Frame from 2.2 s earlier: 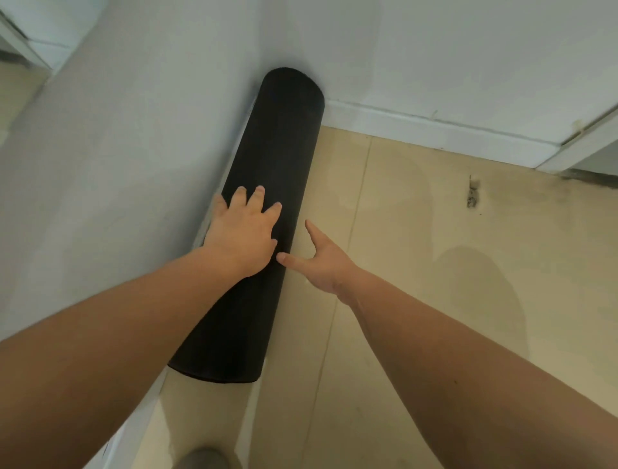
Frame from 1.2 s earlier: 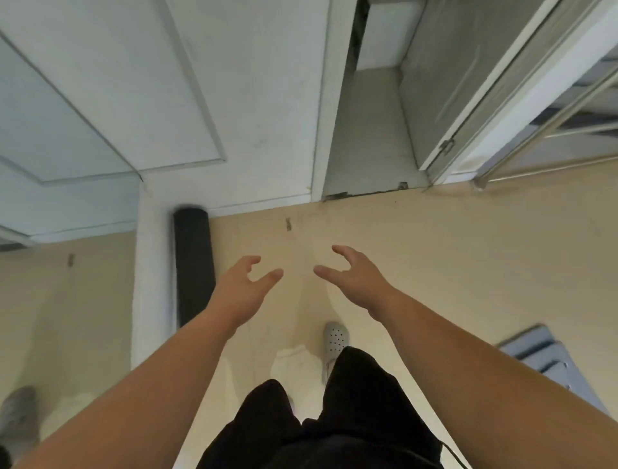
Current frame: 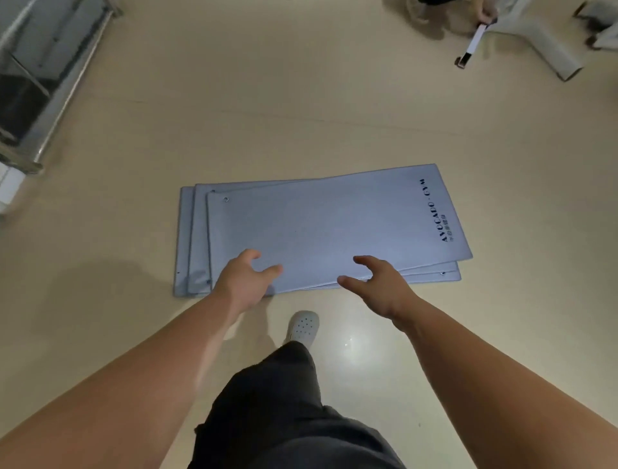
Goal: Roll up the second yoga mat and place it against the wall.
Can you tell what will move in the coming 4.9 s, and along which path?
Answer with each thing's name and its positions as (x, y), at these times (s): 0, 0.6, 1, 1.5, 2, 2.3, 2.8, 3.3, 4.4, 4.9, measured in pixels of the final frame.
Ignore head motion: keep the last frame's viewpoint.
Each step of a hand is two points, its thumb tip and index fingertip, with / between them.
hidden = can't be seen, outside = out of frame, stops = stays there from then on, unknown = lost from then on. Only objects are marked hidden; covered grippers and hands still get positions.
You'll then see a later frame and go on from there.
blue-grey yoga mat with black underside: (333, 227) (333, 227) (333, 227) (333, 227) (333, 227) (333, 227) (333, 227) (333, 227) (365, 234) (356, 238)
left hand: (279, 261)/(259, 249) (457, 161)/(431, 158) (510, 170)/(479, 173) (508, 175)/(477, 185) (505, 190)/(486, 204) (477, 218)/(461, 229) (446, 238)/(434, 245) (457, 239)/(441, 241) (451, 251)/(445, 255) (445, 248)/(443, 252)
right hand: (337, 276)/(354, 255) (512, 175)/(515, 171) (555, 157)/(542, 153) (534, 161)/(513, 153) (497, 170)/(474, 167) (476, 206)/(452, 200) (459, 233)/(432, 230) (457, 224)/(441, 235) (459, 242)/(443, 242) (449, 239)/(435, 233)

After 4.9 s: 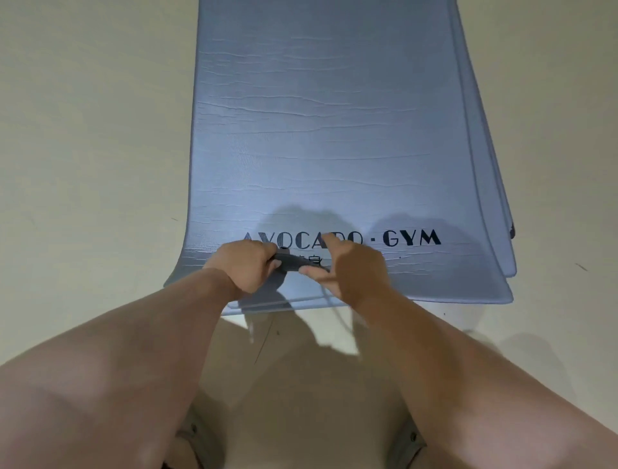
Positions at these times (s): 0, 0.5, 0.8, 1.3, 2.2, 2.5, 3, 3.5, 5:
blue-grey yoga mat with black underside: (330, 131) (331, 103) (338, 97) (338, 102) (332, 111) (322, 118) (320, 126) (320, 118) (320, 113)
left hand: (277, 256)/(270, 258) (268, 195)/(247, 209) (270, 181)/(247, 191) (272, 184)/(264, 173) (285, 239)/(300, 198) (284, 245)/(287, 218) (286, 259)/(285, 246) (292, 221)/(280, 186) (325, 228)/(304, 168)
right hand: (301, 264)/(326, 241) (366, 203)/(390, 187) (394, 211)/(417, 172) (363, 232)/(378, 183) (402, 232)/(365, 201) (370, 244)/(353, 243) (359, 259)/(356, 231) (346, 215)/(360, 214) (345, 196)/(341, 154)

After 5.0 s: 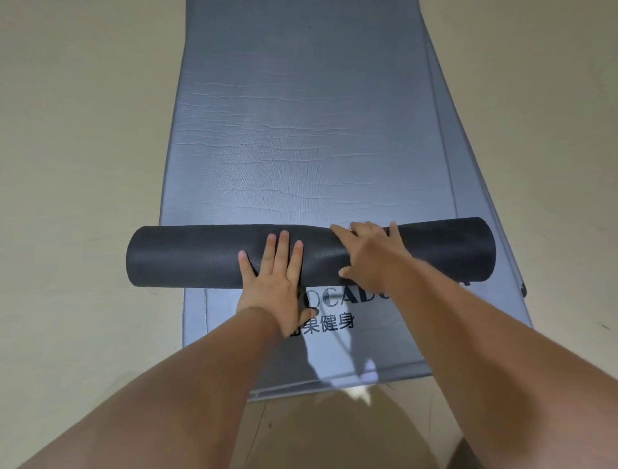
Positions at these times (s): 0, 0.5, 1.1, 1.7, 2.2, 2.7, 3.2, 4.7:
blue-grey yoga mat with black underside: (309, 179) (308, 179) (309, 205) (311, 206) (313, 203) (309, 196) (309, 213) (317, 179)
left hand: (319, 301)/(293, 238) (286, 272)/(299, 222) (296, 304)/(310, 282) (300, 283)/(304, 246) (317, 317)/(300, 259) (297, 275)/(300, 218) (307, 302)/(293, 251) (321, 270)/(299, 178)
right hand: (340, 264)/(334, 218) (352, 271)/(328, 216) (363, 298)/(330, 278) (328, 325)/(344, 248) (337, 294)/(336, 217) (364, 268)/(331, 216) (369, 284)/(329, 239) (338, 268)/(346, 181)

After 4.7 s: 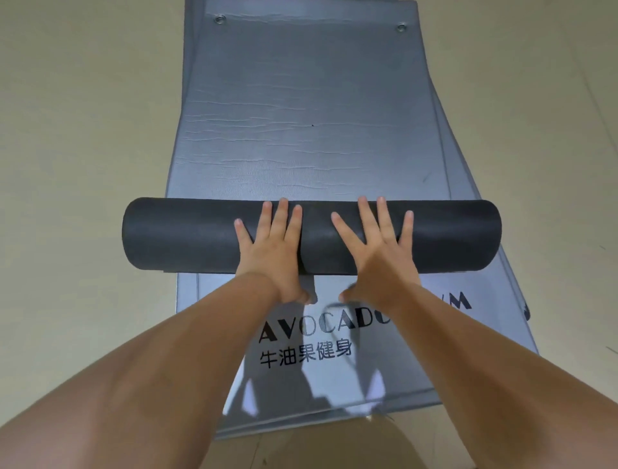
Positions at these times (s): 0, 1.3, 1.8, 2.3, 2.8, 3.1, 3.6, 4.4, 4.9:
blue-grey yoga mat with black underside: (311, 203) (313, 259) (304, 268) (308, 253) (306, 241) (308, 228) (311, 204) (315, 220) (320, 268)
left hand: (316, 296)/(292, 203) (289, 339)/(310, 288) (287, 345)/(316, 291) (298, 301)/(297, 244) (310, 273)/(288, 225) (303, 223)/(293, 194) (305, 256)/(296, 184) (308, 264)/(301, 204) (320, 314)/(301, 264)
right hand: (334, 293)/(340, 205) (347, 340)/(321, 279) (297, 365)/(331, 287) (288, 311)/(327, 240) (325, 277)/(340, 231) (329, 308)/(349, 231) (334, 259)/(348, 175) (348, 264)/(344, 207) (351, 323)/(343, 251)

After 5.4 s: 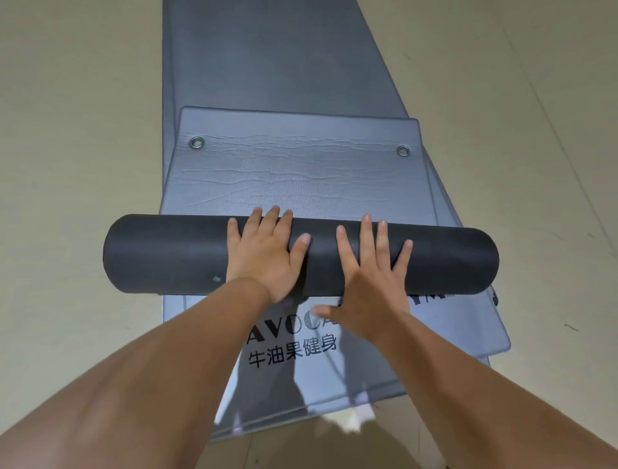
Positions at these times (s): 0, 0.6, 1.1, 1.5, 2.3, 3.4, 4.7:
blue-grey yoga mat with black underside: (304, 244) (305, 219) (304, 224) (306, 288) (304, 266) (301, 204) (286, 300)
left hand: (304, 233)/(288, 207) (299, 263)/(287, 189) (283, 260)/(290, 202) (292, 335)/(292, 287) (293, 272)/(274, 204) (310, 247)/(291, 182) (241, 325)/(288, 265)
right hand: (310, 304)/(345, 223) (322, 280)/(325, 190) (340, 265)/(320, 195) (351, 330)/(315, 261) (297, 307)/(320, 225) (328, 254)/(328, 160) (294, 340)/(298, 261)

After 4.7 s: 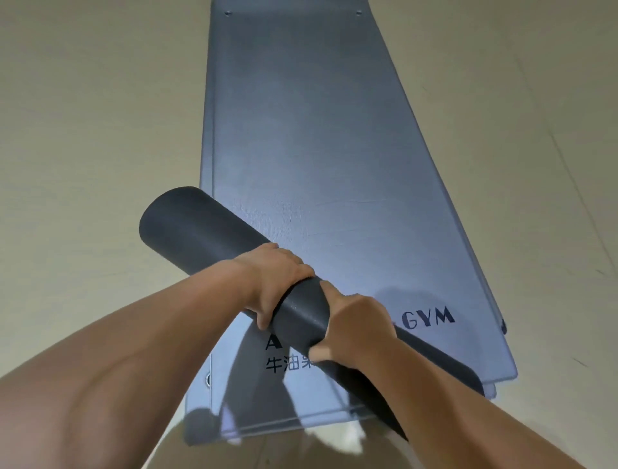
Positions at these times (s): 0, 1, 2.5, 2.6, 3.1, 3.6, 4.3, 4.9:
blue-grey yoga mat with black underside: (307, 311) (304, 313) hidden hidden hidden hidden outside outside
left hand: (266, 331)/(309, 280) (303, 285)/(267, 275) unknown
right hand: (313, 348)/(320, 276) (292, 317)/(319, 262) unknown

